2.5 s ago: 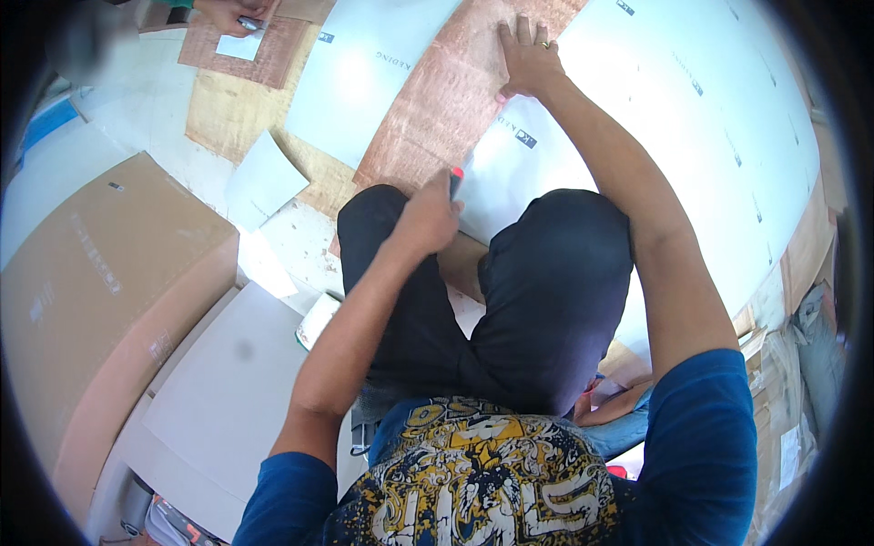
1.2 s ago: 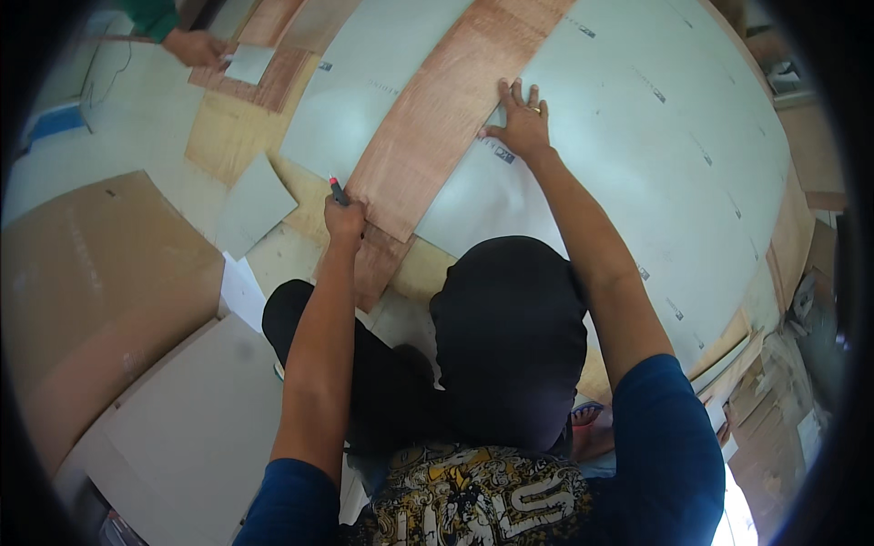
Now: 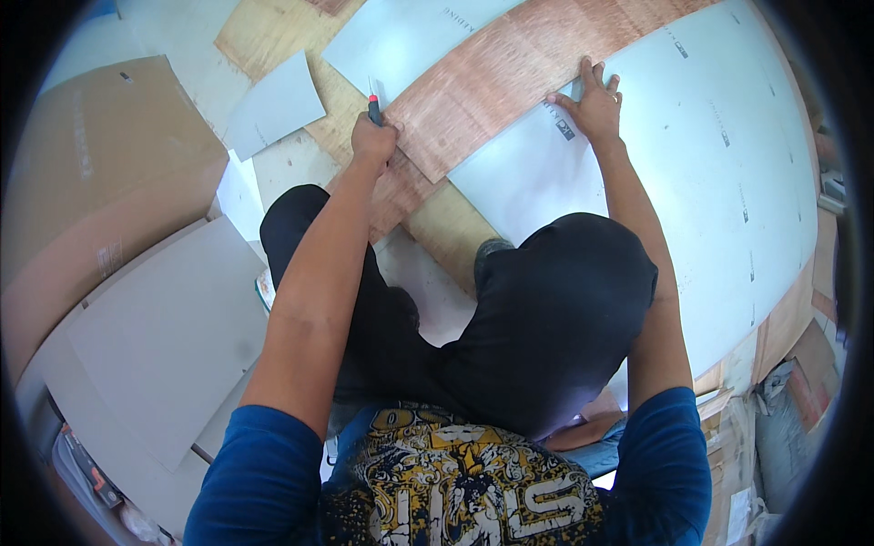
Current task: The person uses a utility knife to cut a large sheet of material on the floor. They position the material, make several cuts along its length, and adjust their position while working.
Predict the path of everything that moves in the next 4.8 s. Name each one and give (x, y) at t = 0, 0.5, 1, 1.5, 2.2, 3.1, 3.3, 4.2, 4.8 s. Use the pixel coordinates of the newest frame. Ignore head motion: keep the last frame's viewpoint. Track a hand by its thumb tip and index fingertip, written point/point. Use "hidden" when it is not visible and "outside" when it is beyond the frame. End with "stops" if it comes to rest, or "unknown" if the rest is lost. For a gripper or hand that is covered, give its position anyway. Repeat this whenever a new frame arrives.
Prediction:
red and black utility knife: (376, 112) (384, 106) (455, 172) (493, 165) (494, 148) (503, 138) (506, 133) (470, 165) (490, 162)
long reddish plywood strip: (512, 71) (524, 71) (514, 63) (489, 76) stops
left hand: (394, 127)/(380, 124) (407, 124)/(388, 120) (458, 193)/(443, 181) (490, 181)/(477, 168) (487, 167)/(490, 147) (504, 156)/(513, 130) (504, 152)/(511, 126) (468, 188)/(476, 158) (481, 188)/(496, 156)
right hand: (547, 96)/(585, 56) (539, 91)/(558, 25) (509, 100)/(521, 27) (510, 99)/(523, 26) (498, 116)/(514, 41) unknown

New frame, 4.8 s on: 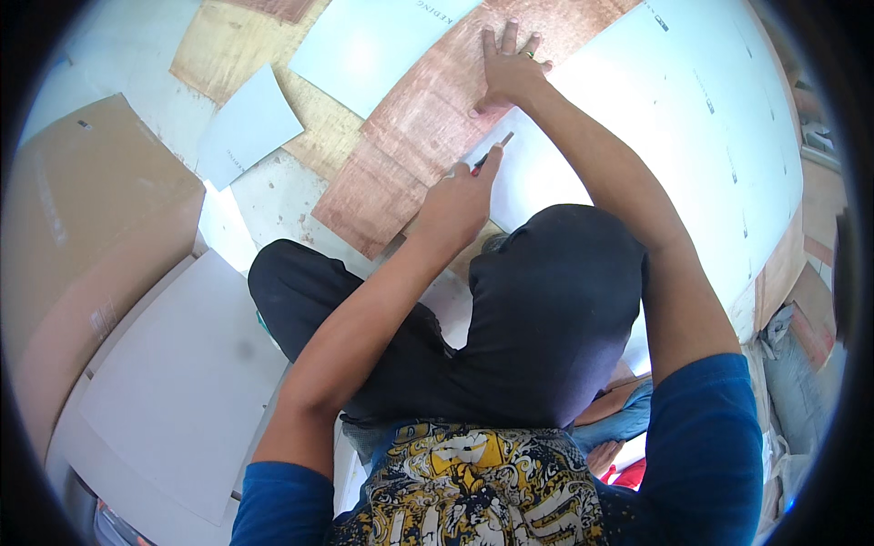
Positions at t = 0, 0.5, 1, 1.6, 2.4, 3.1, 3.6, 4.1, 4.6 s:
red and black utility knife: (483, 160) (480, 142) (452, 168) (479, 148) (463, 158) (467, 156) (445, 181) (460, 159) (443, 180)
left hand: (478, 188)/(488, 153) (475, 166)/(486, 130) (451, 189)/(460, 156) (478, 173)/(488, 138) (460, 182)/(470, 148) (466, 179)/(477, 146) (440, 205)/(450, 172) (455, 184)/(468, 147) (439, 199)/(452, 166)

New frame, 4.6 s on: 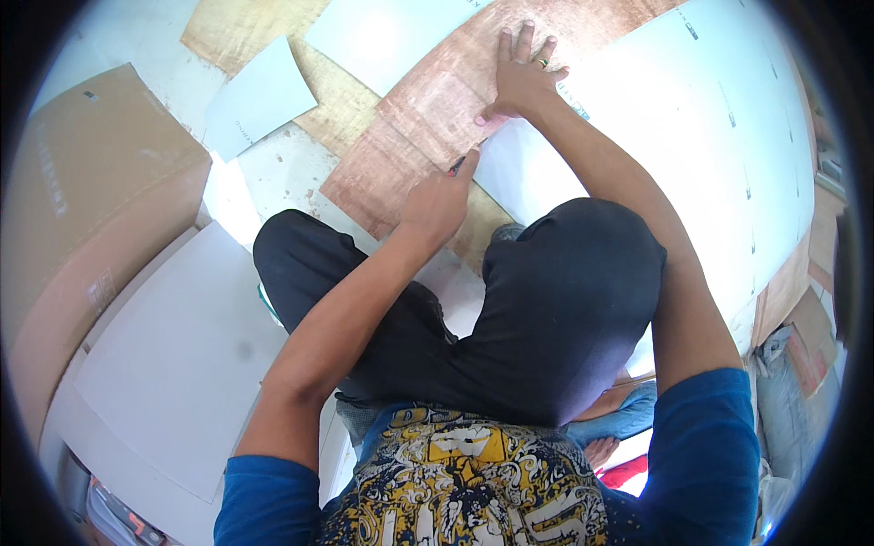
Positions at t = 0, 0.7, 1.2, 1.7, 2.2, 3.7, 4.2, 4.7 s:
red and black utility knife: (459, 164) (437, 191) (488, 140) (450, 172) (489, 145) (443, 178) (429, 195) (376, 199)
left hand: (453, 183)/(469, 150) (434, 212)/(444, 174) (485, 166)/(498, 129) (444, 195)/(456, 161) (486, 169)/(497, 134) (438, 201)/(451, 165) (427, 217)/(437, 177) (391, 201)/(392, 177)

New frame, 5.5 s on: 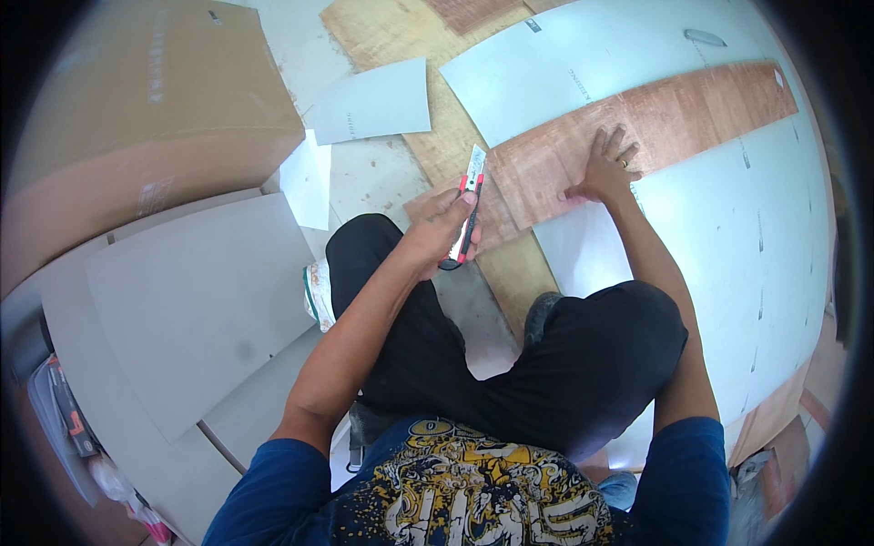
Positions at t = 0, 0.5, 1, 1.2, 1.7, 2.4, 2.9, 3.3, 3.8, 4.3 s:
red and black utility knife: (466, 212) (483, 238) (581, 220) (581, 216) (580, 207) (567, 214) (549, 222) (536, 227) (522, 241) (577, 221)
left hand: (473, 193)/(480, 212) (504, 254)/(496, 241) (573, 240)/(567, 220) (573, 235)/(566, 216) (565, 227)/(562, 217) (551, 229)/(548, 220) (532, 240)/(530, 232) (516, 244)/(515, 235) (511, 257)/(509, 247) (557, 235)/(557, 224)

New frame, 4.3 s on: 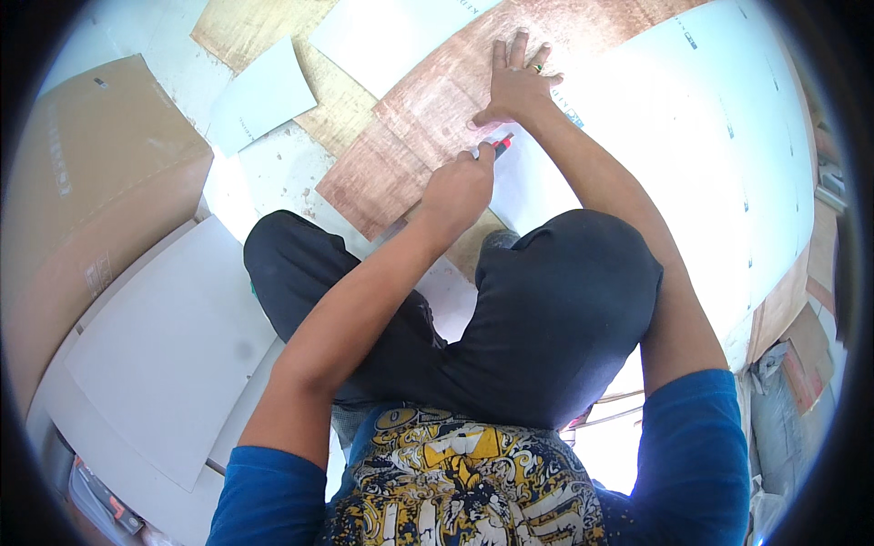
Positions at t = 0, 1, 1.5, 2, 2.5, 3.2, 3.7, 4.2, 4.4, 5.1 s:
red and black utility knife: (500, 147) (498, 136) (468, 155) (458, 164) (438, 181) (510, 134) (501, 131) (462, 160) (457, 164) (514, 129)
left hand: (479, 170)/(477, 157) (484, 163)/(476, 148) (454, 182)/(450, 176) (444, 190)/(439, 182) (422, 204)/(417, 200) (491, 153)/(486, 143) (489, 154)/(482, 144) (452, 185)/(447, 177) (444, 188)/(440, 181) (496, 152)/(491, 145)

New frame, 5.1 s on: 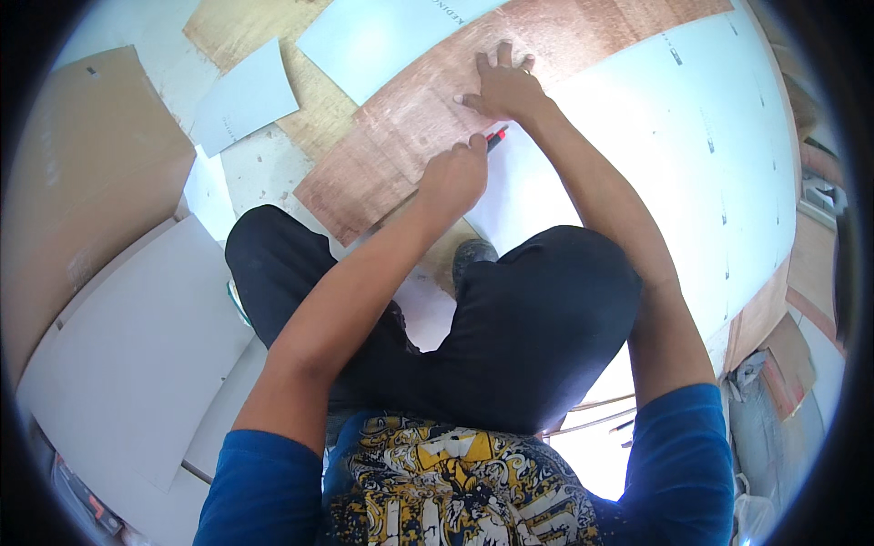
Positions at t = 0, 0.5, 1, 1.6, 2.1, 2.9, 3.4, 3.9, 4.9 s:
red and black utility knife: (494, 139) (505, 126) (504, 129) (480, 149) (448, 164) (401, 189) (546, 153) (645, 79) (614, 40)
long reddish plywood strip: (485, 75) (491, 71) (481, 73) (505, 60) (505, 60) (505, 60) (505, 60) (619, 16) (619, 14)
left hand: (475, 162)/(470, 155) (491, 143)/(485, 136) (487, 150)/(480, 141) (457, 173)/(453, 164) (433, 185)/(429, 179) (389, 206)/(381, 196) (528, 169)/(541, 123) (511, 87)/(518, 50) (501, 51)/(490, 1)
right hand: (469, 102)/(485, 50) (503, 83)/(490, 55) (502, 84)/(485, 53) (514, 82)/(492, 53) (481, 117)/(487, 51) (486, 118)/(494, 58) (564, 143)/(536, 143) (647, 74)/(634, 76) (595, 38)/(611, 49)

